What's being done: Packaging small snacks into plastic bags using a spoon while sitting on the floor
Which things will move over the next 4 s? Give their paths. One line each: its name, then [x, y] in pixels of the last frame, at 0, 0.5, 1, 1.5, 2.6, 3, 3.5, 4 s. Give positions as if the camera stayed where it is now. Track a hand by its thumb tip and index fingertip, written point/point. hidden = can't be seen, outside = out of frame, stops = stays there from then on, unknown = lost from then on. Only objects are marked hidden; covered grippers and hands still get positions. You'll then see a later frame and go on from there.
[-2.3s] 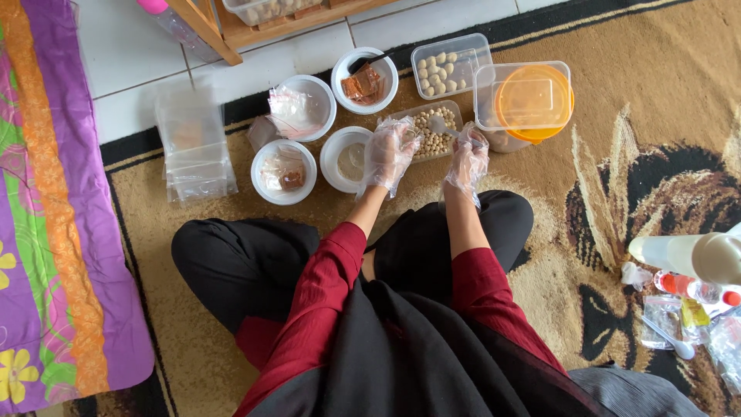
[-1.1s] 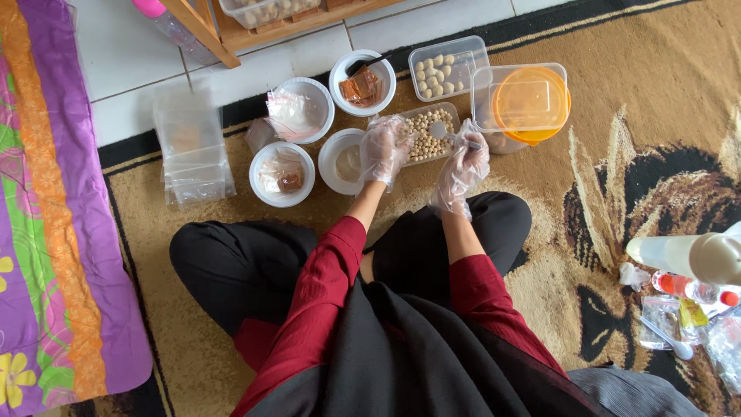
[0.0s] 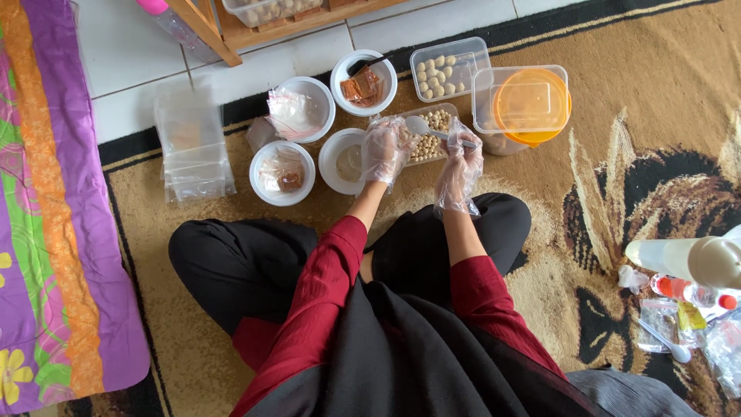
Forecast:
white plastic spoon: [434, 132] [451, 137] [452, 136] [436, 131] [449, 133] [438, 132] [451, 137] [443, 132]
right hand: [454, 132]/[458, 134] [469, 143]/[471, 139] [470, 141]/[474, 140] [462, 129]/[463, 132] [467, 139]/[472, 142] [458, 131]/[462, 136] [467, 140]/[471, 136] [456, 140]/[463, 137]

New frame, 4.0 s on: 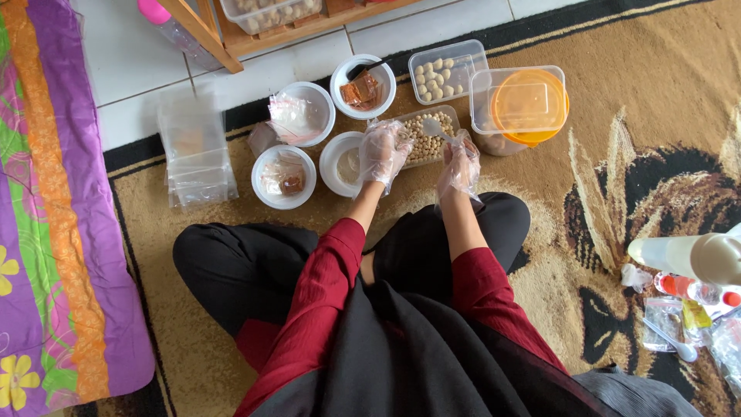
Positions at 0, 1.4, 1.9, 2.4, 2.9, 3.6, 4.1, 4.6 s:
right hand: [456, 142]/[464, 140] [463, 133]/[463, 138] [464, 142]/[467, 142] [458, 134]/[456, 136] [470, 137]/[470, 140] [466, 139]/[471, 139] [466, 132]/[466, 137] [453, 137]/[448, 136]

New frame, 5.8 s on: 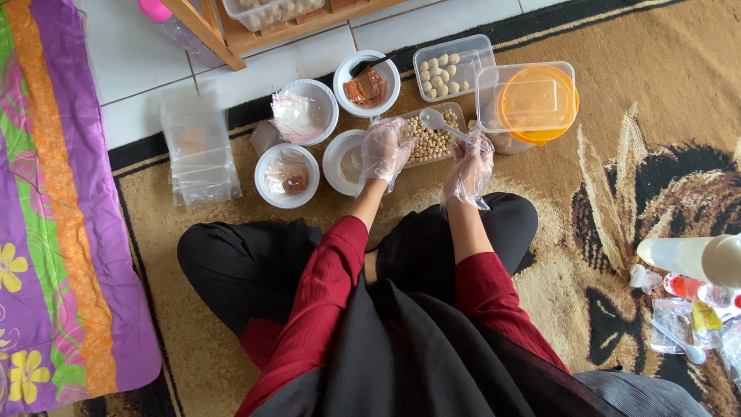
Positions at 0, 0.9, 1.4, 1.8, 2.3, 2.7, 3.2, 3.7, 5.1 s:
white plastic spoon: [448, 129] [453, 133] [440, 130] [432, 135] [432, 147] [432, 147] [451, 147] hidden [453, 152]
clear rectangular lid: [526, 97] [526, 97] [526, 97] [526, 97] [526, 97] [526, 97] [526, 97] [526, 97] [433, 131]
small clear zip bag: [405, 136] [405, 135] [405, 134] [403, 135] [393, 128] [393, 131] [384, 133] [357, 143] [338, 192]
left hand: [415, 142]/[405, 128] [414, 142]/[405, 128] [413, 143]/[405, 129] [410, 142]/[403, 129] [388, 126]/[388, 115] [380, 126]/[379, 113] [369, 127]/[370, 113] [346, 140]/[341, 118] [325, 192]/[323, 172]
right hand: [476, 131]/[477, 136] [472, 133]/[474, 135] [469, 129]/[469, 136] [456, 135]/[453, 137] [453, 141]/[447, 137] [450, 141]/[444, 138] [470, 140]/[465, 133] [460, 145]/[454, 136] [421, 138]/[425, 154]

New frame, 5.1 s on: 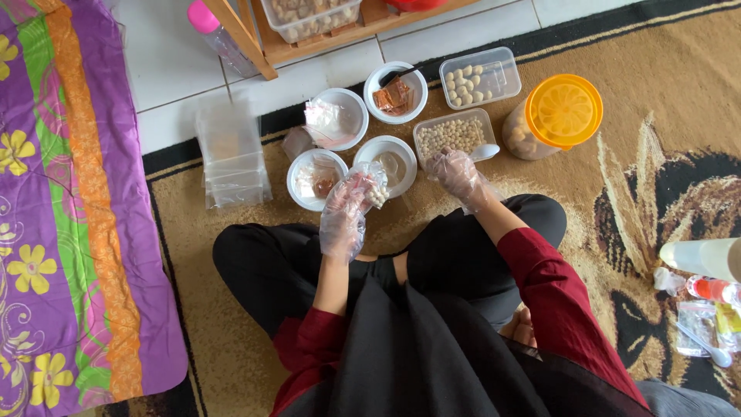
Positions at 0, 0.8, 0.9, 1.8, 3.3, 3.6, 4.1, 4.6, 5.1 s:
white plastic spoon: [475, 156] hidden hidden [457, 163] stops
small clear zip bag: [374, 191] [380, 191] [381, 192] [385, 208] [368, 264] [374, 262] [370, 267] [360, 266] [364, 251]
left hand: [362, 190]/[360, 171] [367, 197]/[366, 174] [367, 196]/[366, 174] [366, 205]/[364, 185] [362, 254]/[353, 246] [367, 259]/[360, 251] [346, 266]/[339, 255] [344, 256]/[335, 245] [363, 249]/[363, 240]
right hand: [443, 144]/[447, 159] [441, 168]/[439, 166] [443, 166]/[440, 165] [388, 215]/[387, 202] [361, 271]/[366, 253] [359, 270]/[371, 247] [418, 234]/[379, 242] [371, 264]/[365, 254] [356, 256]/[363, 251]

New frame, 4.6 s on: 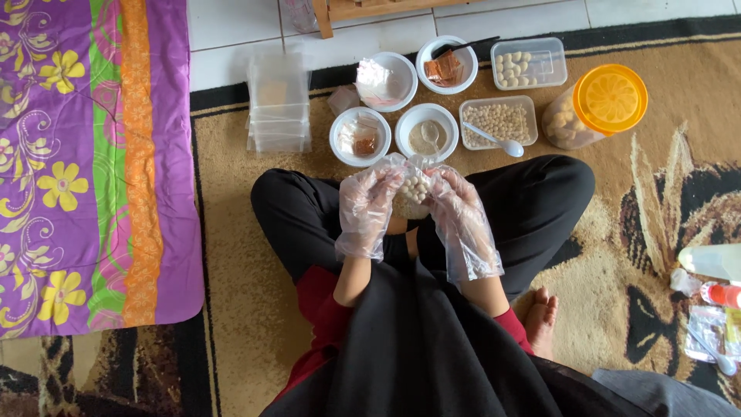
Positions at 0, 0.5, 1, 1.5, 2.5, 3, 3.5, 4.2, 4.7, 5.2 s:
small clear zip bag: [415, 185] [420, 175] [424, 168] [435, 171] [418, 169] [368, 129] [369, 136] stops
small clear zip bag: hidden hidden hidden hidden hidden hidden hidden [337, 89] [382, 81] [387, 71]
left hand: [400, 174]/[393, 163] [415, 175]/[419, 165] [412, 166]/[413, 157] [428, 171]/[428, 164] [395, 167]/[398, 159] [293, 111]/[286, 98] [307, 104]/[302, 102] [308, 108]/[306, 100] [303, 119]/[305, 117] [306, 117]/[309, 109]
right hand: [429, 180]/[422, 174] [416, 170]/[421, 170] [421, 165]/[432, 164] [430, 174]/[438, 174] [411, 169]/[415, 162] [370, 123]/[369, 120] [347, 97]/[336, 76] [338, 86]/[335, 71] [369, 88]/[382, 72] [391, 62]/[394, 64]

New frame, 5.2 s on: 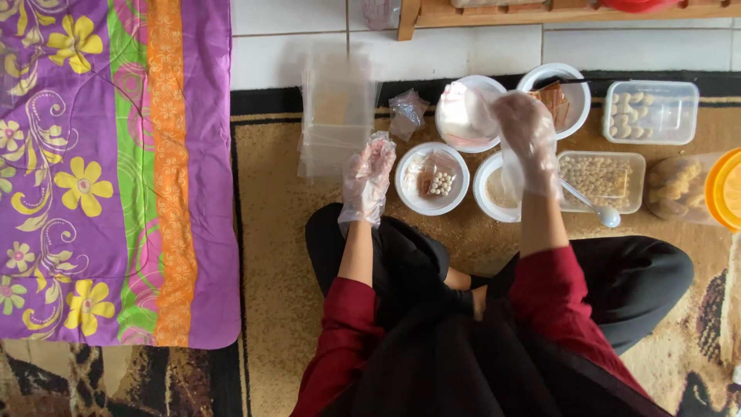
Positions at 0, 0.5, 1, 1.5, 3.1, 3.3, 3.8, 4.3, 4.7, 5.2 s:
white plastic spoon: [588, 202] [588, 202] hidden hidden [633, 362] [613, 338] [583, 366] [575, 334] [618, 387] outside
small clear zip bag: [480, 114] [485, 206] [493, 267] [536, 300] [548, 361] [527, 330] [536, 345] [552, 354] [574, 374] [567, 393]
left hand: [374, 157]/[378, 147] [498, 246]/[479, 167] [499, 253]/[477, 193] [503, 279]/[523, 208] [518, 336]/[558, 277] [515, 267]/[557, 263] [518, 275]/[550, 273] [600, 342]/[599, 262] [576, 320]/[622, 279] [602, 368]/[618, 273]
right hand: [491, 107]/[490, 106] [507, 203]/[499, 198] [584, 196]/[589, 189] [586, 180]/[578, 195] [623, 332]/[610, 321] [605, 313]/[604, 309] [587, 318]/[569, 286] [590, 272]/[576, 267] [611, 314]/[587, 302] [672, 370]/[656, 348]

